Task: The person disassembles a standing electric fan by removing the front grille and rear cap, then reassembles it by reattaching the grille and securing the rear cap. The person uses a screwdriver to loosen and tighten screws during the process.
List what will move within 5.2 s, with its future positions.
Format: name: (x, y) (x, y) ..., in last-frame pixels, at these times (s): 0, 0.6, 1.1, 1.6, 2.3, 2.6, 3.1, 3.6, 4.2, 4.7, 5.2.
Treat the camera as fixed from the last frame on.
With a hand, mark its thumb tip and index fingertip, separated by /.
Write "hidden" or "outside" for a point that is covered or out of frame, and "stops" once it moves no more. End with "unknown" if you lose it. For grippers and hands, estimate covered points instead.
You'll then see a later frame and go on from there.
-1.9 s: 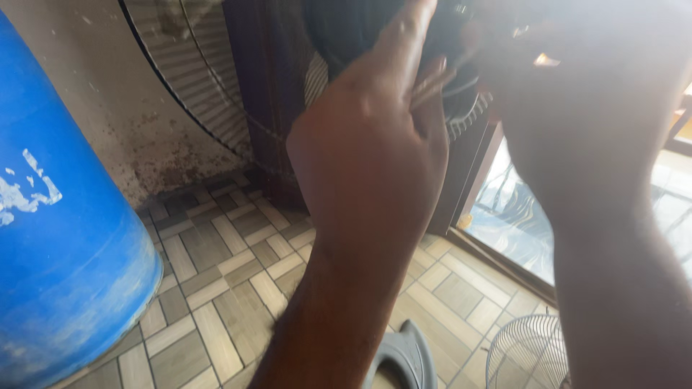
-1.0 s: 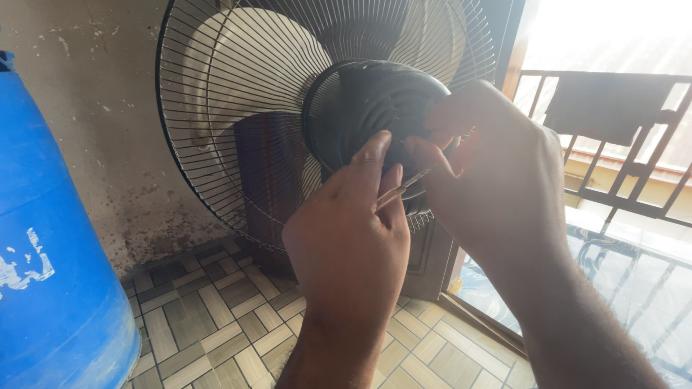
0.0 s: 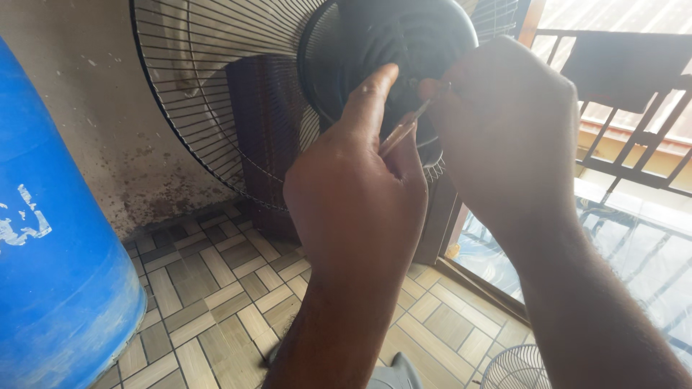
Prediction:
black standing fan: (362, 59) (368, 120) (365, 131) (364, 113) (372, 83) (368, 85) (372, 86) (355, 121) (356, 119) (354, 124) (351, 122)
clear-handled screwdriver: (402, 130) (451, 149) (567, 108) (552, 96) (545, 92) (523, 105) (558, 76) hidden hidden hidden hidden
left hand: (396, 111)/(381, 54) (499, 145)/(451, 98) (439, 137)/(433, 95) (442, 143)/(438, 94) (435, 147)/(425, 107) (430, 148)/(413, 110) (442, 167)/(393, 92) (456, 140)/(393, 76) (463, 149)/(404, 85) (463, 155)/(406, 82) (463, 157)/(406, 79)
right hand: (440, 95)/(448, 90) (490, 231)/(509, 184) (555, 182)/(561, 144) (567, 165)/(567, 126) (546, 125)/(544, 111) (513, 146)/(524, 101) (546, 117)/(555, 78) (551, 133)/(557, 95) (559, 131)/(566, 94) (570, 127)/(572, 89) (570, 131)/(574, 90)

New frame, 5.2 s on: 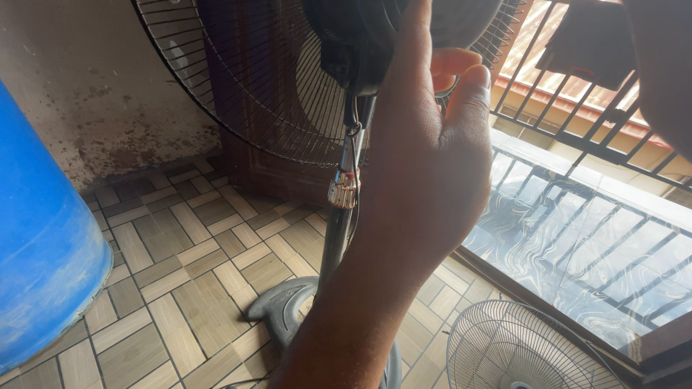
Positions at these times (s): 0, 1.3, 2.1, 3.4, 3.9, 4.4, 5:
black standing fan: (359, 30) outside outside outside outside outside (376, 2)
clear-handled screwdriver: hidden outside outside outside outside outside (522, 14)
left hand: (478, 83)/outside (462, 97)/outside outside (442, 38)/outside (446, 30)/outside (448, 42)/outside (462, 69)/outside
right hand: (582, 69)/(590, 26) (590, 49)/outside (587, 26)/outside (503, 72)/(533, 14) (514, 37)/outside (498, 21)/outside (550, 39)/outside

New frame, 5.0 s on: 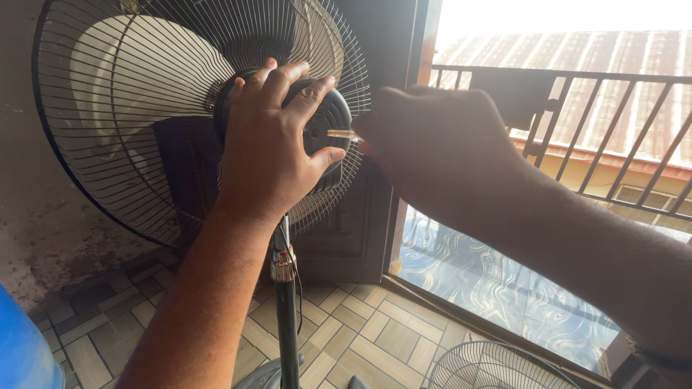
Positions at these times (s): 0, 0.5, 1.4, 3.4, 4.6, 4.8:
black standing fan: (283, 121) (280, 120) (277, 120) (253, 173) stops
clear-handled screwdriver: (349, 135) (347, 141) (344, 149) hidden outside outside
small black knob: hidden hidden hidden outside (487, 365) (516, 328)
left hand: (345, 154)/(331, 77) (347, 150)/(332, 84) (343, 146)/(337, 93) (436, 247)/(433, 227) (498, 376)/(495, 345) (509, 374)/(501, 340)
right hand: (367, 145)/(364, 125) (357, 148)/(382, 156) (357, 157)/(368, 165) (467, 287)/(464, 285) outside outside

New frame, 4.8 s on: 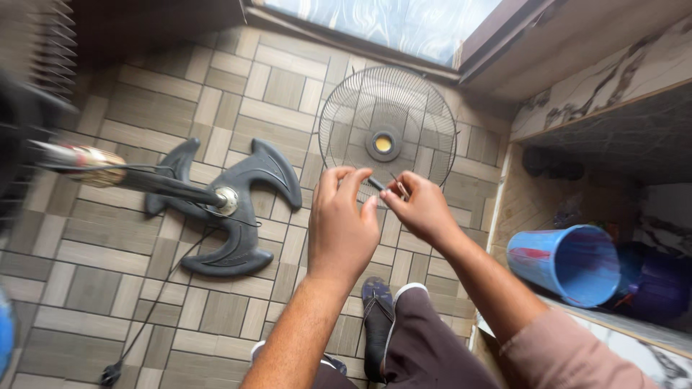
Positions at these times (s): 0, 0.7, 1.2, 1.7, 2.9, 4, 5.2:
black standing fan: (86, 165) (86, 165) (86, 165) (86, 165) (86, 165) (26, 165) (17, 160)
clear-handled screwdriver: (400, 187) (311, 192) hidden outside outside outside outside
left hand: (373, 202)/(366, 172) outside unknown
right hand: (382, 195)/(394, 192) outside unknown

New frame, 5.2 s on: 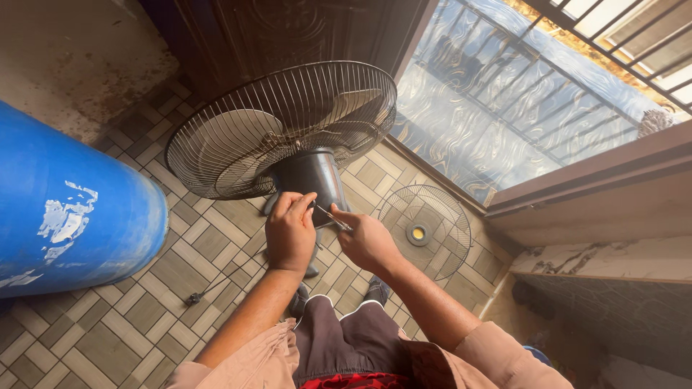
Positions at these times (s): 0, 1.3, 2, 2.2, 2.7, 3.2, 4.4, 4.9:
clear-handled screwdriver: (337, 221) (340, 225) (337, 226) (338, 225) (337, 226) (346, 214) (352, 204) (349, 201)
small black knob: (311, 203) hidden hidden hidden (307, 201) (300, 203) (298, 201) (306, 202)
left hand: (312, 211)/(314, 195) (313, 208)/(316, 195) (315, 204)/(310, 192) (316, 207)/(309, 193) (313, 205)/(306, 194) (306, 204)/(299, 196) (299, 202)/(296, 191) (309, 207)/(306, 194)
right hand: (346, 232)/(332, 205) (348, 238)/(333, 207) (346, 241)/(332, 202) (346, 241)/(334, 200) (342, 242)/(333, 198) (341, 224)/(340, 199) (325, 221)/(345, 209) (321, 220)/(333, 205)

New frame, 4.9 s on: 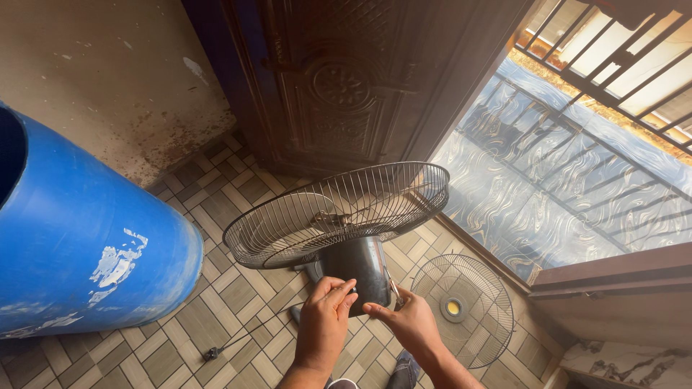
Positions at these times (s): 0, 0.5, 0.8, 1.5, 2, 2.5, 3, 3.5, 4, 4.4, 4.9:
clear-handled screwdriver: (395, 290) (393, 290) (396, 291) (380, 303) (376, 301) hidden hidden hidden hidden hidden hidden
left hand: (355, 295)/(353, 281) (356, 300)/(360, 285) (359, 302)/(356, 290) (364, 307)/(358, 299) (365, 305)/(360, 296) (364, 304)/(359, 295) (356, 299)/(352, 301) (357, 298)/(353, 298) stops
right hand: (365, 308)/(376, 290) (364, 310)/(375, 290) (367, 311)/(379, 294) (389, 307)/(381, 298) (395, 309)/(383, 303) (385, 318)/(385, 313) (363, 313)/(362, 293) (369, 297)/(370, 297) (374, 304)/(373, 291) (363, 321)/(363, 289) (361, 308)/(358, 298)

